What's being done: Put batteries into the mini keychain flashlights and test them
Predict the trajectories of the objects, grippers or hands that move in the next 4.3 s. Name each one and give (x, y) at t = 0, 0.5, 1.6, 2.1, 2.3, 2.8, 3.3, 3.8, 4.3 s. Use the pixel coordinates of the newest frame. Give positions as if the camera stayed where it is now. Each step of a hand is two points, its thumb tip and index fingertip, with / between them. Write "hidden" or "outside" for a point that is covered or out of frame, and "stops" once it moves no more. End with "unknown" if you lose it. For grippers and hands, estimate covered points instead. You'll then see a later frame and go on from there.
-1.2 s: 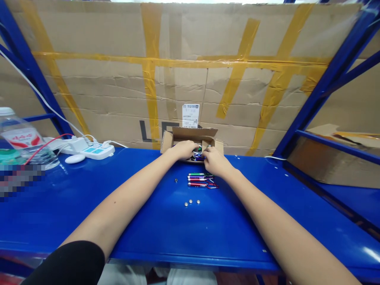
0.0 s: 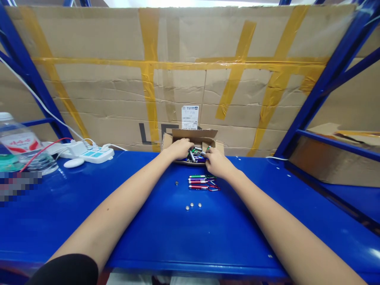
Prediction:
blue-purple mini flashlight: hidden hidden (202, 176) (208, 167) (210, 164) (203, 178) (202, 172) (197, 177) (199, 173)
blue mini flashlight: hidden hidden (175, 174) (190, 151) hidden hidden hidden hidden hidden
silver button battery: (187, 207) (187, 207) (187, 207) (187, 207) (187, 207) (190, 207) (190, 169) (194, 171) hidden
left hand: (187, 150)/(191, 151) (192, 155)/(191, 156) (173, 173)/(177, 173) (189, 152)/(189, 152) (191, 149)/(190, 150) (189, 213)/(188, 208) (189, 174)/(189, 174) (192, 170)/(192, 170) (190, 171)/(195, 172)
right hand: (207, 160)/(204, 159) (208, 160)/(206, 161) (199, 176)/(198, 176) (204, 168)/(205, 168) (206, 166)/(206, 166) (203, 185)/(201, 182) (200, 175)/(196, 172) (193, 180)/(191, 179) (196, 178)/(192, 174)

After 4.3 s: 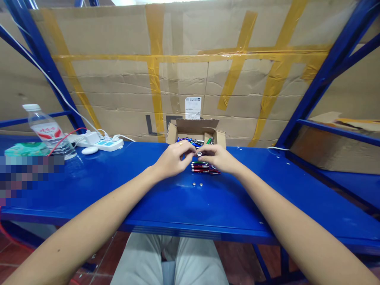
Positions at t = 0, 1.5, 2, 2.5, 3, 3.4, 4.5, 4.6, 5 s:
silver button battery: (201, 184) hidden (194, 152) hidden hidden hidden hidden hidden hidden
small flashlight end cap: hidden hidden hidden hidden (181, 166) (194, 156) (195, 159) (194, 158) hidden
left hand: (192, 153)/(197, 154) (202, 183)/(204, 181) (193, 152)/(195, 152) (189, 152)/(195, 153) (182, 165)/(183, 167) (196, 157)/(195, 158) stops
right hand: (198, 159)/(195, 157) (204, 157)/(199, 155) (200, 162)/(197, 161) (199, 161)/(197, 161) (200, 159)/(193, 159) (198, 159)/(190, 160) (196, 162)/(200, 157) (196, 161)/(202, 157) (197, 156)/(200, 162)

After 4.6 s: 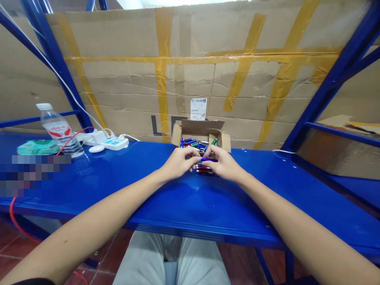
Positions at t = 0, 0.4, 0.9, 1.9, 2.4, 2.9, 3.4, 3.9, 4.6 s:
blue-purple mini flashlight: (208, 160) (205, 158) (207, 159) (204, 159) (205, 165) (207, 166) (204, 162) (205, 159) (202, 165)
right hand: (202, 162)/(207, 158) (203, 157)/(205, 163) (202, 160)/(205, 157) (206, 158)/(205, 161) (202, 163)/(206, 168) (201, 162)/(205, 169) (202, 167)/(202, 166) (207, 163)/(203, 159) (200, 170)/(195, 165)

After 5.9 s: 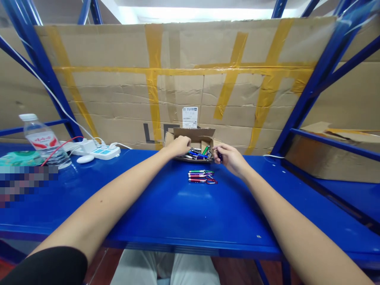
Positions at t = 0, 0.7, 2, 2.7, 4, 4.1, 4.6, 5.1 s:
left hand: (189, 148)/(189, 149) (207, 142)/(210, 144) (210, 152)/(212, 152) (210, 153)/(211, 154) (175, 179)/(177, 179) (180, 176)/(180, 174) (208, 153)/(214, 155) (210, 154)/(213, 155)
right hand: (216, 149)/(214, 149) (217, 148)/(217, 152) (218, 152)/(214, 155) (218, 150)/(215, 156) (218, 148)/(216, 156) (218, 149)/(216, 156) (221, 147)/(218, 154) (217, 150)/(214, 158)

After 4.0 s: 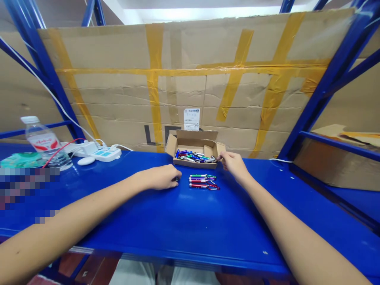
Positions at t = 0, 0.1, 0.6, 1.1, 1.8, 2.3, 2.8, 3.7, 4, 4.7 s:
blue-purple mini flashlight: hidden hidden hidden hidden hidden hidden hidden (199, 169) (192, 171) (192, 172)
left hand: (175, 185)/(176, 185) (179, 181)/(179, 179) (210, 157)/(216, 159) (212, 158)/(215, 159) (212, 158)/(214, 157) (211, 156)/(212, 157) (209, 150)/(212, 152) (177, 173)/(180, 173) (189, 173)/(196, 169) (189, 170)/(190, 172)
right hand: (220, 153)/(218, 160) (220, 153)/(218, 160) (224, 152)/(221, 159) (219, 154)/(216, 162) (219, 157)/(217, 164) (219, 156)/(216, 164) (220, 156)/(217, 163) (193, 171)/(194, 173) (188, 173)/(193, 178) (188, 172)/(188, 174)

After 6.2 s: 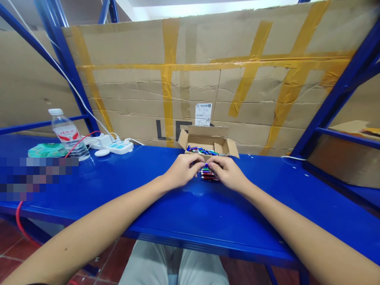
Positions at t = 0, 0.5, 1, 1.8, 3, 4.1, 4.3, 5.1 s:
blue-purple mini flashlight: (208, 164) (212, 166) (211, 163) (213, 163) (217, 169) (238, 149) (236, 149) (209, 164)
left hand: (204, 164)/(204, 166) (203, 164)/(203, 166) (205, 164)/(205, 167) (205, 163)/(206, 167) (206, 166)/(207, 168) (215, 142)/(221, 140) (198, 152)/(202, 154) (204, 160)/(205, 161)
right hand: (206, 163)/(208, 169) (204, 168)/(210, 164) (208, 163)/(209, 167) (207, 164)/(212, 165) (209, 162)/(212, 166) (234, 142)/(234, 144) (232, 139)/(231, 145) (206, 166)/(204, 167)

